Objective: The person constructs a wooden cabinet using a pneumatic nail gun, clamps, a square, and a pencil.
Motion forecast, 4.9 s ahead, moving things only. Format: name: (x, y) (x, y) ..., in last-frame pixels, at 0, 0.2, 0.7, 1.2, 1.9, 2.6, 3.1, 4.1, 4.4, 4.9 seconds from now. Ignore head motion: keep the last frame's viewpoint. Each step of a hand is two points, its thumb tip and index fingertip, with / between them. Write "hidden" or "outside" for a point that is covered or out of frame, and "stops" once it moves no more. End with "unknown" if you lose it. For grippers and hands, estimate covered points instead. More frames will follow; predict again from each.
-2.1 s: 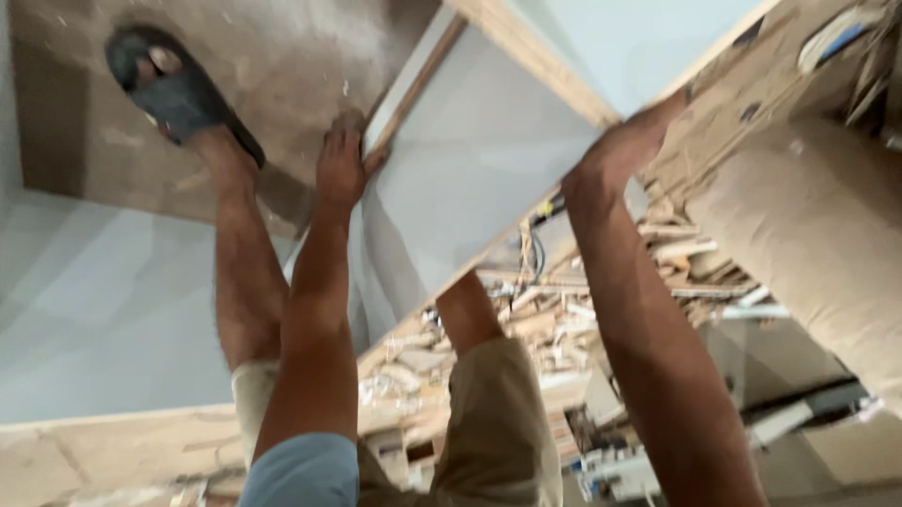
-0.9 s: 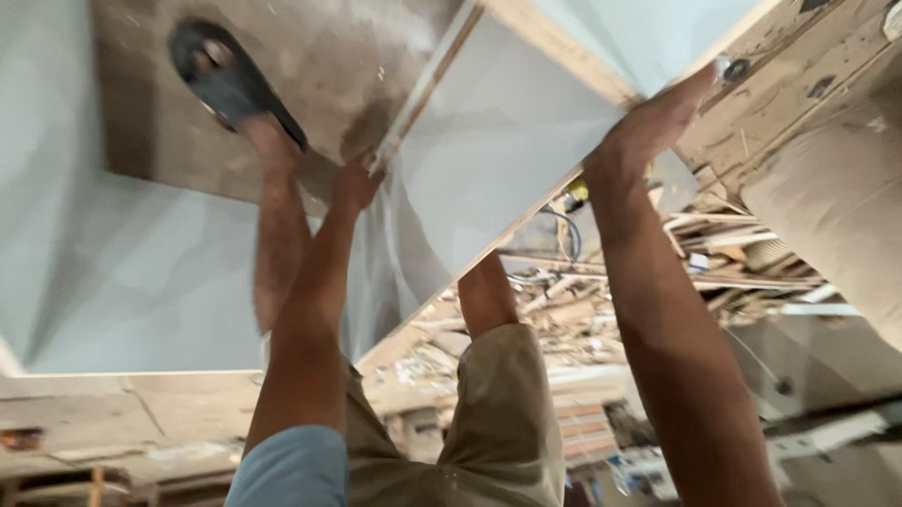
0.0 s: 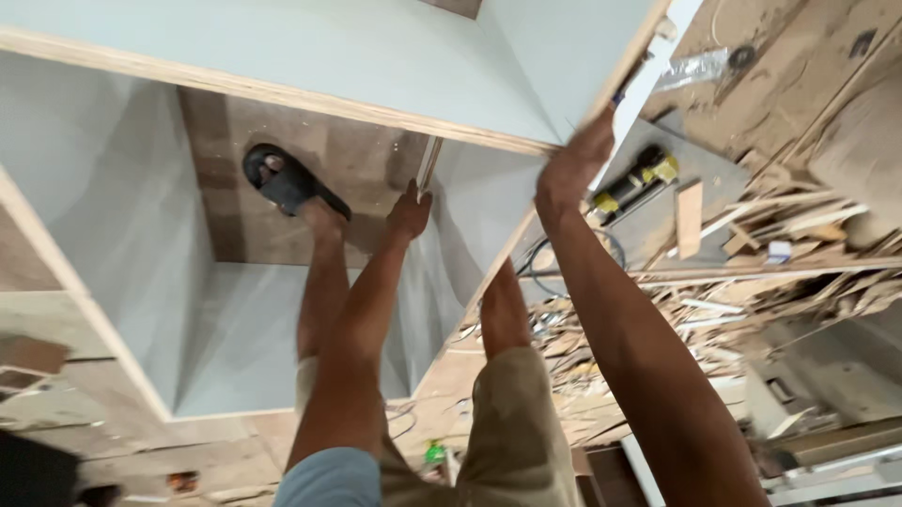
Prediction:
yellow pneumatic nail gun: (634, 186) (634, 186) (634, 186) (634, 186) (634, 186) (601, 134) (566, 80) (533, 57) stops
yellow utility knife: hidden (575, 98) (547, 56) (562, 44) (561, 31) stops
left hand: (430, 187)/(419, 169) (407, 196)/(412, 189) outside outside (591, 3)/outside (545, 4)/outside outside (450, 13)/(449, 5) (435, 23)/(434, 15) (411, 49)/(410, 37)
right hand: (607, 122)/(610, 102) (566, 125)/(544, 116) (524, 72)/(518, 75) (527, 48)/(532, 38) (548, 144)/(563, 137) unknown

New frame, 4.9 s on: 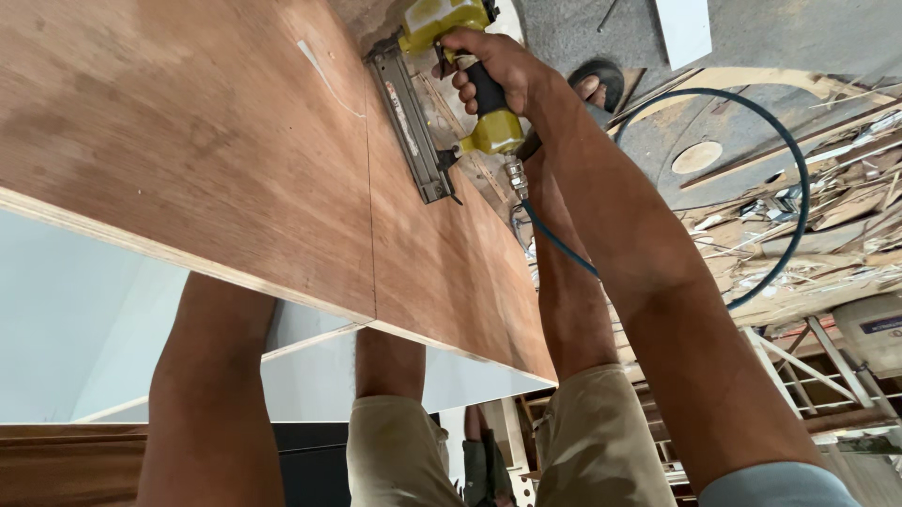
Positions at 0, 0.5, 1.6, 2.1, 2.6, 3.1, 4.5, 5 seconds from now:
yellow pneumatic nail gun: (443, 85) (458, 102) (457, 110) (456, 109) (459, 169) (465, 205) (469, 302) (469, 311)
left hand: (325, 209)/(327, 180) (328, 269)/(327, 227) (359, 285)/(346, 260) (354, 286)/(346, 268) (346, 283)/(341, 259) (348, 277)/(331, 246) (342, 271)/(321, 242) (344, 266)/(322, 238)
right hand: (447, 37)/(445, 74) (452, 42)/(451, 62) (448, 56)/(449, 72) (446, 55)/(450, 75) (452, 100)/(460, 126) (454, 123)/(457, 150) (461, 182)/(456, 215) (460, 185)/(457, 217)

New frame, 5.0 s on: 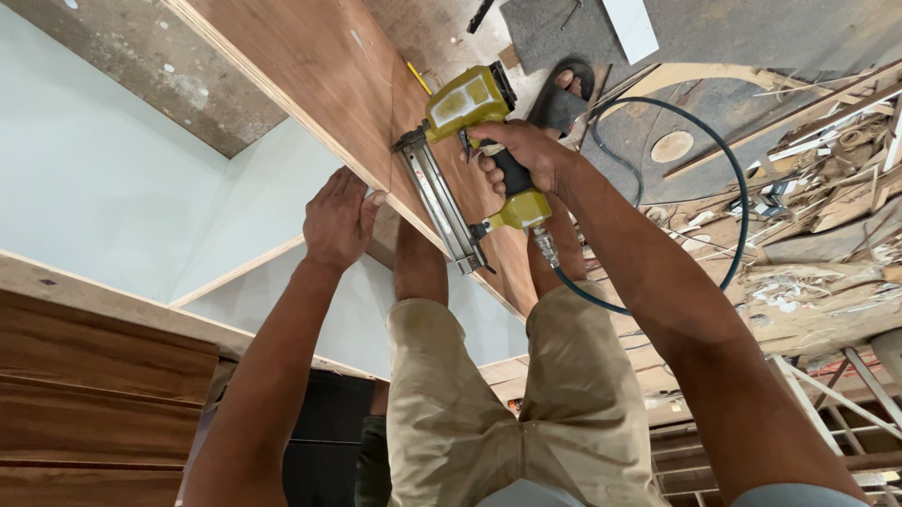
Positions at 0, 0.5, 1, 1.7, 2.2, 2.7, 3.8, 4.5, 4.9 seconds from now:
yellow pneumatic nail gun: (467, 158) (467, 157) (466, 158) (496, 125) (478, 119) (459, 85) (456, 84) (453, 87) (555, 64)
right hand: (471, 129)/(468, 157) (470, 129)/(469, 156) (468, 129)/(470, 157) (493, 104)/(490, 124) (481, 89)/(478, 117) (461, 52)/(461, 75) (458, 53)/(457, 85) (453, 57)/(456, 85) (546, 86)/(551, 63)

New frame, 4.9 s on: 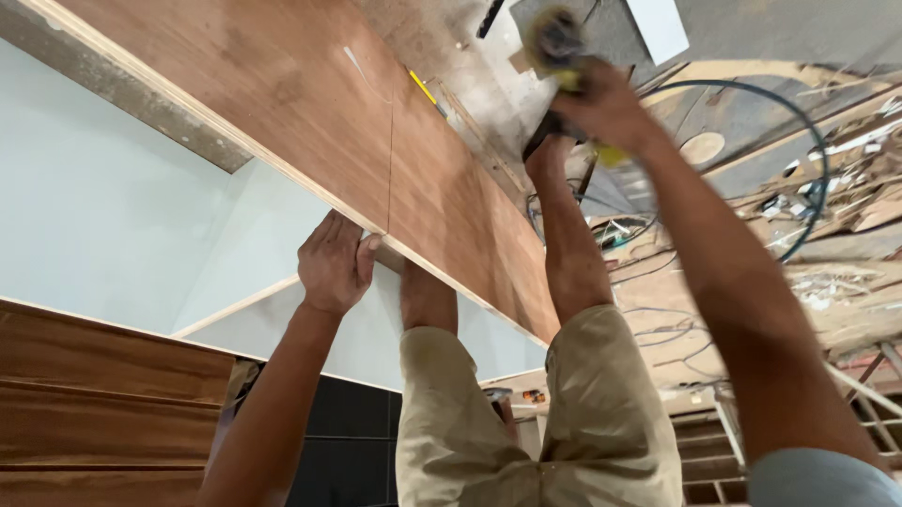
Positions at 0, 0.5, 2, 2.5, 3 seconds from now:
left hand: (377, 231)/(364, 209) (370, 230)/(363, 227) (384, 230)/(358, 216) stops

